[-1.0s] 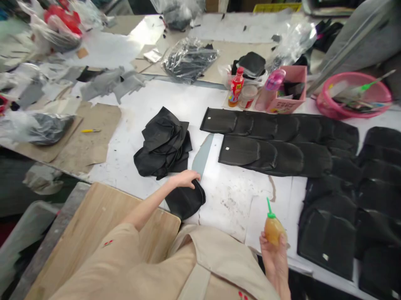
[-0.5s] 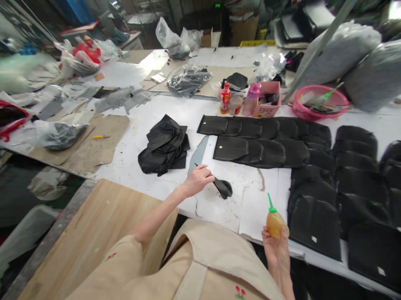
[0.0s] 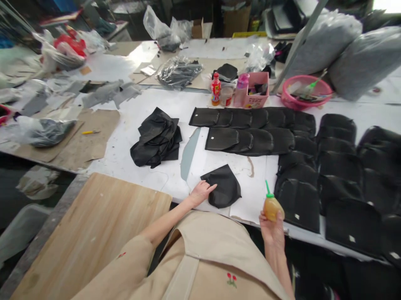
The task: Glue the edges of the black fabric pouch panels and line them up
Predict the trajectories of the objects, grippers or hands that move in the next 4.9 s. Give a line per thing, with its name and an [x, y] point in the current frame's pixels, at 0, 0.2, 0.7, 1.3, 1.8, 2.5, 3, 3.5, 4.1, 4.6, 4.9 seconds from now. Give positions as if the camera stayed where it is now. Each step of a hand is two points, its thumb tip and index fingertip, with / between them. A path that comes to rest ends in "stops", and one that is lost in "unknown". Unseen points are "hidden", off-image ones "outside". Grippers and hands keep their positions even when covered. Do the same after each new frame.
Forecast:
glue squeeze bottle with green nozzle: [272, 208] [267, 208] [266, 206] [264, 206] [273, 208] [272, 202] [267, 193] [266, 194] [266, 192] [266, 201] [266, 206]
black fabric pouch panel: [221, 186] [222, 186] [216, 175] [218, 177] [225, 189] [233, 190] stops
left hand: [208, 190]/[214, 189] [211, 189]/[212, 192] [197, 167]/[197, 169] [213, 171]/[214, 173] [233, 177]/[232, 173] [240, 188]/[240, 179] [239, 194]/[240, 180] stops
right hand: [278, 210]/[272, 206] [272, 209]/[267, 205] [271, 207]/[267, 205] [270, 207]/[265, 204] [280, 210]/[274, 206] [269, 204]/[278, 203] [265, 193]/[271, 188] [264, 194]/[267, 188] [264, 194]/[267, 188] [264, 201]/[268, 196] [264, 206]/[269, 200]

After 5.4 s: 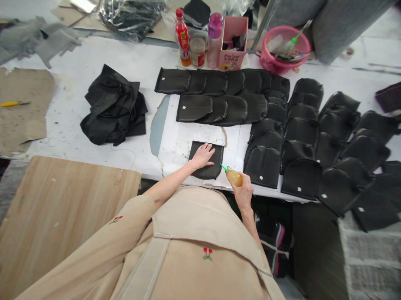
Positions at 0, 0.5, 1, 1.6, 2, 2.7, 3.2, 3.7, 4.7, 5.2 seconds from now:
glue squeeze bottle with green nozzle: [234, 178] [234, 182] [234, 183] [233, 188] [233, 190] [231, 193] [234, 193] [241, 190] [238, 183] [234, 187]
left hand: [213, 163]/[214, 151] [213, 163]/[214, 151] [214, 178]/[218, 173] [214, 178]/[215, 175] [214, 178]/[214, 176] [212, 177]/[214, 175] [213, 177]/[214, 174] [221, 167]/[219, 166] [218, 168]/[219, 163] [218, 166]/[219, 161]
right hand: [232, 178]/[237, 172] [232, 183]/[237, 177] [232, 184]/[237, 178] [230, 189]/[236, 183] [231, 190]/[236, 184] [228, 195]/[234, 187] [232, 195]/[237, 188] [237, 191]/[245, 185] [236, 185]/[242, 180] [230, 188]/[237, 182]

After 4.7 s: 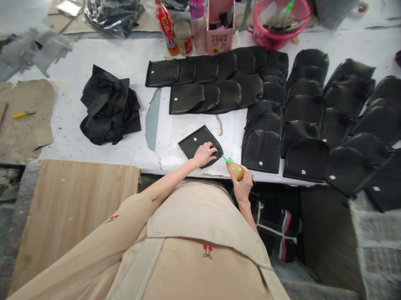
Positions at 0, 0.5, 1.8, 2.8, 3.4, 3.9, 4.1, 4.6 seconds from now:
glue squeeze bottle with green nozzle: [235, 170] [231, 174] [225, 176] [217, 178] [218, 176] [234, 177] [242, 176] [232, 176]
left hand: [215, 157]/[216, 152] [215, 155]/[216, 150] [203, 162]/[208, 152] [203, 161]/[207, 151] [203, 160]/[207, 151] [211, 158]/[209, 149] [216, 155]/[212, 146] [216, 158]/[213, 147]
right hand: [232, 172]/[239, 166] [227, 175]/[235, 169] [222, 178]/[228, 172] [215, 180]/[220, 173] [215, 179]/[221, 171] [232, 179]/[239, 175] [238, 179]/[246, 175] [229, 178]/[238, 172]

